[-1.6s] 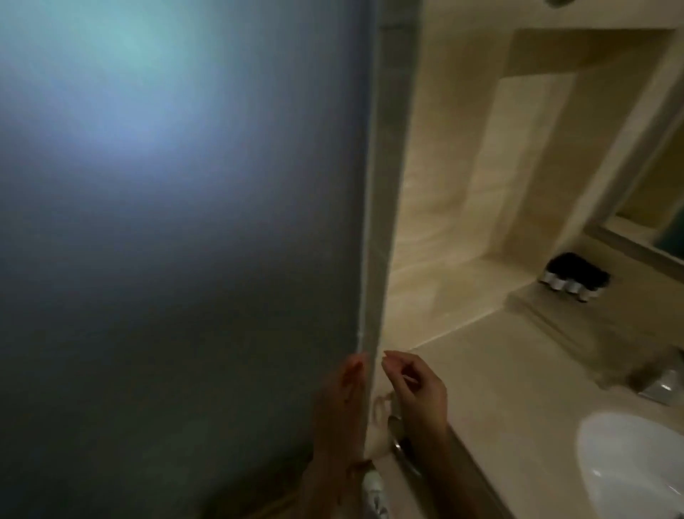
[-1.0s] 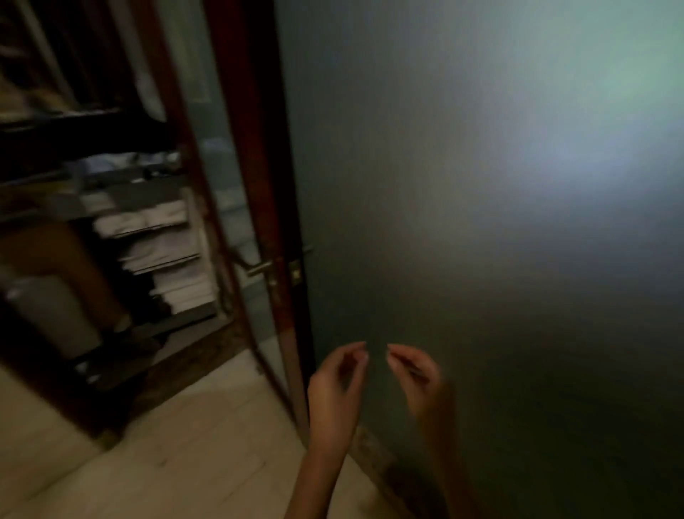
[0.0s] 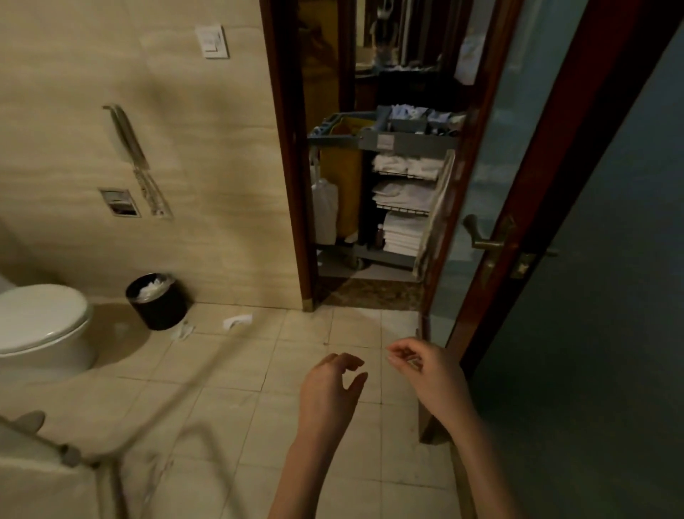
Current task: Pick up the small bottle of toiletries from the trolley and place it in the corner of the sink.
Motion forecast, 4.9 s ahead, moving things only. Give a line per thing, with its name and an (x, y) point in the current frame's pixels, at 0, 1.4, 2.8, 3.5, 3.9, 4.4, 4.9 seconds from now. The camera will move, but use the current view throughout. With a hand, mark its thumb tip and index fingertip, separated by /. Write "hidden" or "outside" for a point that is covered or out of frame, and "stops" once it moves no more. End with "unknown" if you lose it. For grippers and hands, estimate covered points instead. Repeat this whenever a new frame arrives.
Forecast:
left hand: (366, 368)/(363, 353) (354, 218)/(354, 215) (387, 153)/(389, 152) (408, 132)/(411, 129) (423, 131)/(426, 124) stops
right hand: (387, 358)/(384, 347) (368, 212)/(368, 208) (393, 150)/(393, 149) (420, 130)/(420, 128) (434, 127)/(434, 125) (432, 131)/(434, 129) (433, 137)/(433, 135)

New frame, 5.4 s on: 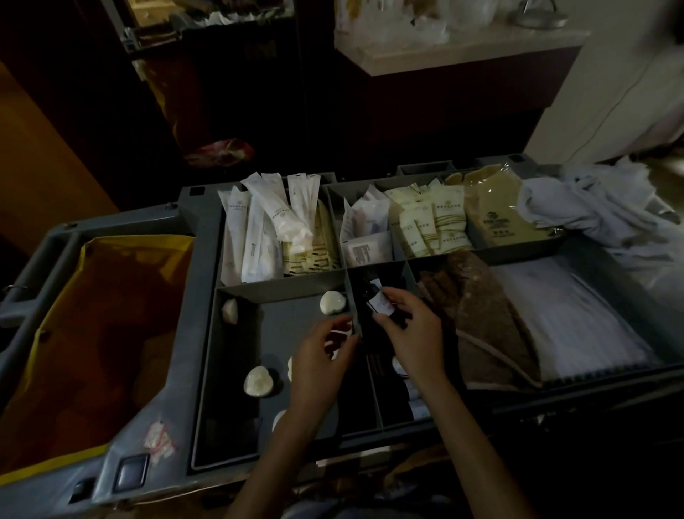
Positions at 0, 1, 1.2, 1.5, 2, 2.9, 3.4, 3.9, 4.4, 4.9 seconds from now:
small dark bottle with white label: (379, 303) (320, 311) (315, 312) (312, 313) (313, 314) (326, 313) (327, 311) (330, 311) (371, 334) (422, 438)
small dark bottle with white label: (377, 282) (377, 282) (377, 282) (378, 282) (378, 280) (375, 287) (349, 307) (351, 310) (393, 338) (451, 466)
left hand: (356, 334)/(352, 316) (329, 321)/(325, 306) (323, 321)/(322, 306) (321, 321)/(318, 307) (323, 321)/(316, 308) (337, 321)/(335, 307) (334, 322)/(339, 308) (334, 323)/(341, 307) (374, 348)/(385, 335) (412, 448)/(436, 446)
right hand: (375, 313)/(381, 290) (360, 331)/(373, 289) (382, 307)/(381, 283) (374, 293)/(362, 272) (382, 289)/(372, 272) (383, 295)/(387, 294) (354, 318)/(366, 316) (357, 321)/(354, 304) (391, 346)/(394, 332) (439, 485)/(450, 466)

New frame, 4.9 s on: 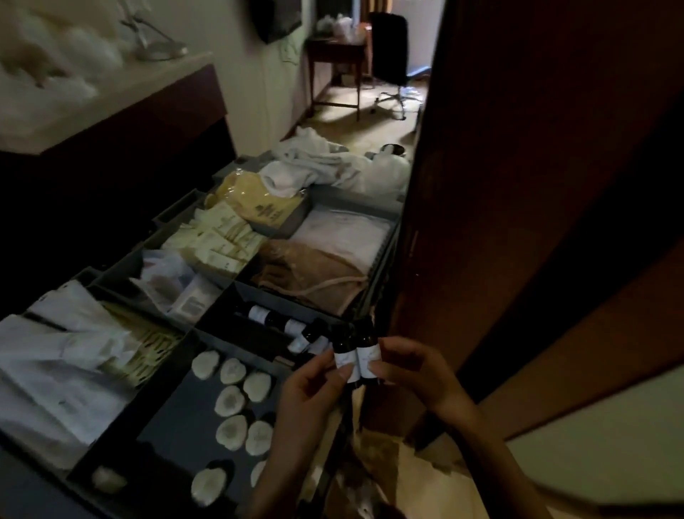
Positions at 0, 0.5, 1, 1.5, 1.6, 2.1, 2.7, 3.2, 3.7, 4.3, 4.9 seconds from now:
small dark bottle with white label: (345, 356) (473, 398) outside outside outside outside outside outside hidden hidden outside
small dark bottle with white label: (369, 352) (509, 407) outside outside hidden hidden hidden hidden hidden hidden hidden
left hand: (346, 367)/(355, 351) (475, 416)/(478, 392) outside outside outside unknown
right hand: (373, 367)/(368, 351) (504, 429)/(496, 407) outside outside unknown

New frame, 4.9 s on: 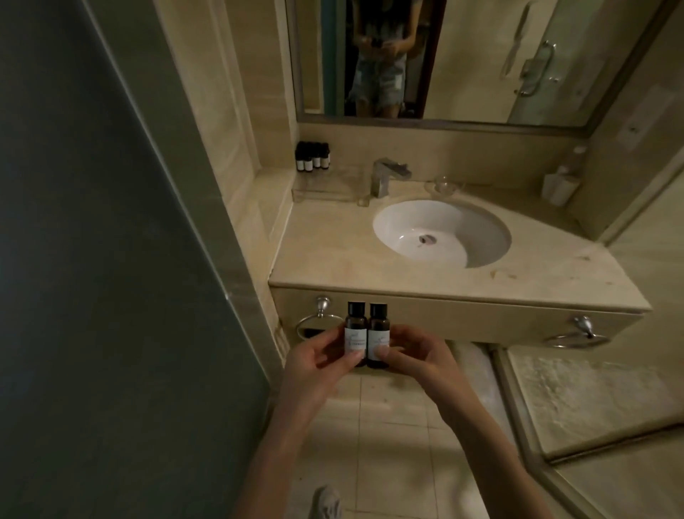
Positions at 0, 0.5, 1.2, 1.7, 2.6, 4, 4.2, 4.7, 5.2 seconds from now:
small dark bottle with white label: (356, 334) (337, 271) (377, 164) (359, 155) (318, 160) stops
small dark bottle with white label: (378, 335) (354, 272) (389, 163) (370, 155) (326, 162) stops
left hand: (362, 354)/(353, 324) (338, 285)/(339, 270) (380, 169)/(378, 161) (362, 160)/(359, 152) (323, 169)/(318, 156) (318, 167)/(314, 164) (319, 168)/(315, 164) (320, 166)/(316, 163) (325, 164)/(321, 158)
right hand: (376, 350)/(373, 330) (353, 283)/(352, 272) (388, 167)/(386, 163) (370, 159)/(367, 155) (325, 169)/(325, 163) (323, 167)/(326, 163) (323, 168)/(327, 165) (326, 166)/(330, 161) (342, 160)/(343, 154)

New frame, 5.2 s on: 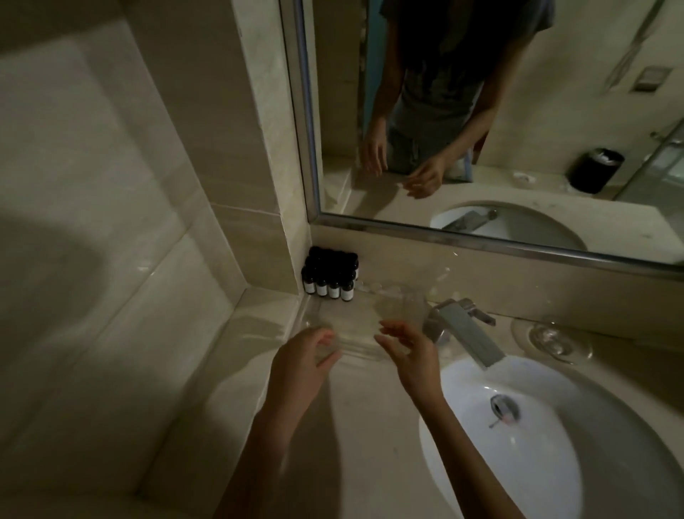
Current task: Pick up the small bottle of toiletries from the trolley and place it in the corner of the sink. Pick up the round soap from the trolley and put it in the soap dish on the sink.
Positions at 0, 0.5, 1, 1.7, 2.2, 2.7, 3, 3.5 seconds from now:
left hand: (341, 352)/(336, 335) (343, 436)/(339, 414) (310, 485)/(306, 456) outside outside unknown
right hand: (376, 338)/(380, 325) (395, 411)/(396, 398) (354, 460)/(351, 438) outside outside unknown

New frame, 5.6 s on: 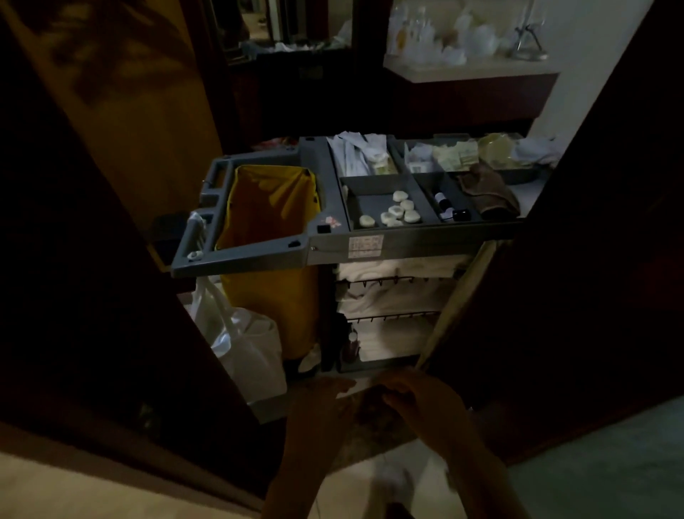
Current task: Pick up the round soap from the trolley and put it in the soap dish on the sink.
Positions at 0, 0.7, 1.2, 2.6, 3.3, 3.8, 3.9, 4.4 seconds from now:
small round white soap: (388, 217) (388, 217) (388, 217) (392, 204) (379, 189) stops
left hand: (350, 402)/(350, 377) (375, 250)/(379, 234) (374, 218)/(376, 205) (384, 202)/(381, 185) (381, 189)/(379, 183) (377, 188)/(376, 179) stops
right hand: (385, 393)/(377, 380) (387, 245)/(384, 240) (394, 213)/(392, 212) (388, 201)/(392, 199) (387, 189)/(385, 187) (394, 203)/(391, 194) (393, 208)/(391, 194) (399, 213)/(400, 199)

